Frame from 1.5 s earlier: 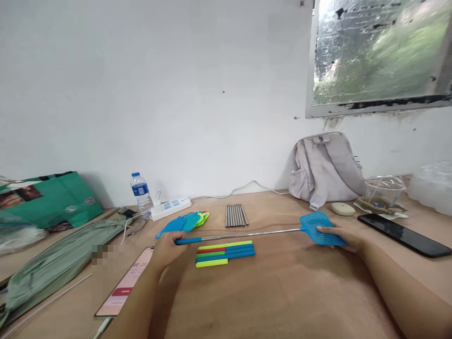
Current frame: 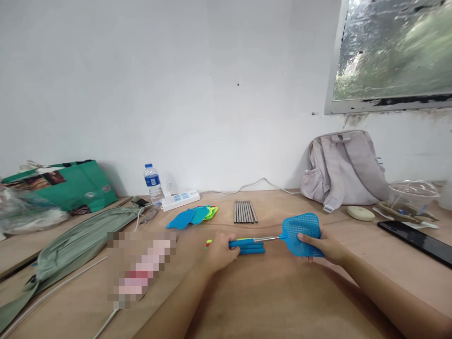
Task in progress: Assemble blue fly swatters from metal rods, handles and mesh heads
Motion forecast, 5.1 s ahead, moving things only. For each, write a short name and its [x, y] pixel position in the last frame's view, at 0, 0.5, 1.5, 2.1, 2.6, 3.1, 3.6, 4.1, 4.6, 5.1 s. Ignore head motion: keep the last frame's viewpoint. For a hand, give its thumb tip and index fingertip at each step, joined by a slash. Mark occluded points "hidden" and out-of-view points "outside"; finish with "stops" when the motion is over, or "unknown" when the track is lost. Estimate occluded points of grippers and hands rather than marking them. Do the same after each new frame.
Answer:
blue telescopic fly swatter: [277, 238] [277, 237] [276, 210] [255, 213] [253, 237] [251, 246] [260, 244] [326, 221] [331, 223] [331, 223]
silver metal rod: [254, 211] [254, 211] [254, 211] [254, 211] [254, 211] [254, 211] [254, 211] [254, 211] [254, 211] [261, 218]
left hand: [234, 249]/[231, 252] [231, 249]/[230, 252] [248, 245]/[246, 249] [230, 230]/[229, 214] [232, 234]/[230, 223] [234, 244]/[229, 237] [230, 227]/[227, 218] [210, 231]/[213, 232] [213, 233]/[217, 233] [250, 259]/[251, 253]
right hand: [297, 236]/[293, 232] [297, 236]/[292, 236] [255, 238]/[251, 228] [271, 235]/[263, 240] [281, 247]/[275, 245] [278, 252]/[271, 252] [292, 255]/[286, 252] [341, 232]/[339, 229] [260, 219]/[256, 219] [267, 226]/[270, 225]

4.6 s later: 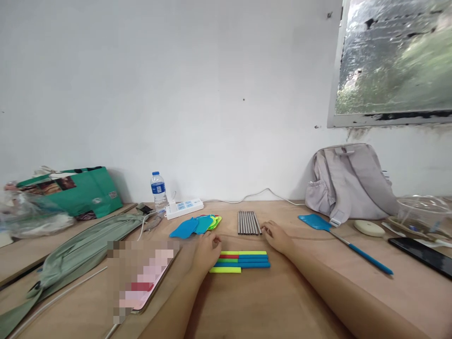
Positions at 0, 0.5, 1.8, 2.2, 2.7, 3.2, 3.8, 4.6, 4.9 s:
silver metal rod: [258, 222] [266, 230] [303, 257] [305, 258] [320, 275] [296, 262] [289, 266] [288, 244] [299, 240]
blue swatter handle: [254, 266] [256, 265] [257, 266] [259, 261] [289, 278] [274, 267] [274, 272] [265, 250] [278, 242]
left hand: [217, 244]/[221, 244] [255, 274]/[256, 267] [257, 268]/[259, 268] [257, 263]/[260, 261] [287, 286]/[285, 283] [273, 272]/[271, 272] [276, 275]/[273, 279] [224, 235]/[228, 223] [192, 235]/[195, 219]
right hand: [265, 231]/[260, 231] [272, 238]/[275, 238] [290, 253]/[289, 259] [291, 254]/[289, 257] [297, 264]/[295, 271] [279, 253]/[281, 260] [289, 249]/[294, 259] [277, 238]/[282, 245] [281, 234]/[290, 240]

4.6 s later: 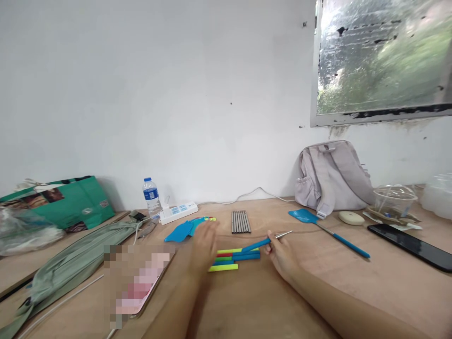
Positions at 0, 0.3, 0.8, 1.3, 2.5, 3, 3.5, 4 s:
silver metal rod: [274, 237] [284, 233] [288, 215] [270, 229] [267, 242] [268, 248] [259, 246] [260, 246]
blue swatter handle: [256, 246] [268, 237] [284, 232] [287, 238] [287, 243] [284, 248] [276, 249] [276, 249]
blue mesh swatter head: [186, 230] [184, 232] [191, 227] [217, 228] [226, 249] [230, 255] [222, 244] [216, 246]
left hand: [217, 235]/[221, 224] [188, 238]/[190, 222] [187, 237]/[193, 222] [210, 227]/[204, 223] [222, 231]/[215, 226] [235, 244]/[226, 234] [235, 242]/[238, 231] [244, 249]/[245, 250]
right hand: [267, 234]/[273, 240] [272, 230]/[280, 235] [283, 224]/[286, 221] [279, 237]/[271, 230] [275, 245]/[269, 243] [274, 250]/[270, 250] [264, 247]/[261, 249] [263, 249]/[259, 249]

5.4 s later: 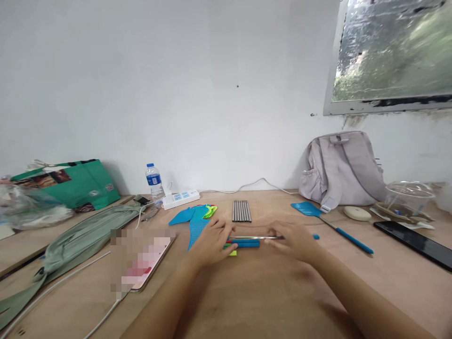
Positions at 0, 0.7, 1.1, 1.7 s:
silver metal rod: [260, 238] [287, 250] [289, 258] [266, 244]
blue swatter handle: [305, 237] [330, 250] [336, 262] [310, 249]
blue mesh swatter head: [202, 234] [214, 246] [214, 248] [202, 234]
left hand: [238, 246]/[236, 234] [242, 256]/[249, 241] [243, 259]/[251, 247] [240, 246]/[237, 240]
right hand: [267, 241]/[269, 238] [252, 252]/[246, 250] [252, 257]/[247, 255] [267, 247]/[269, 251]

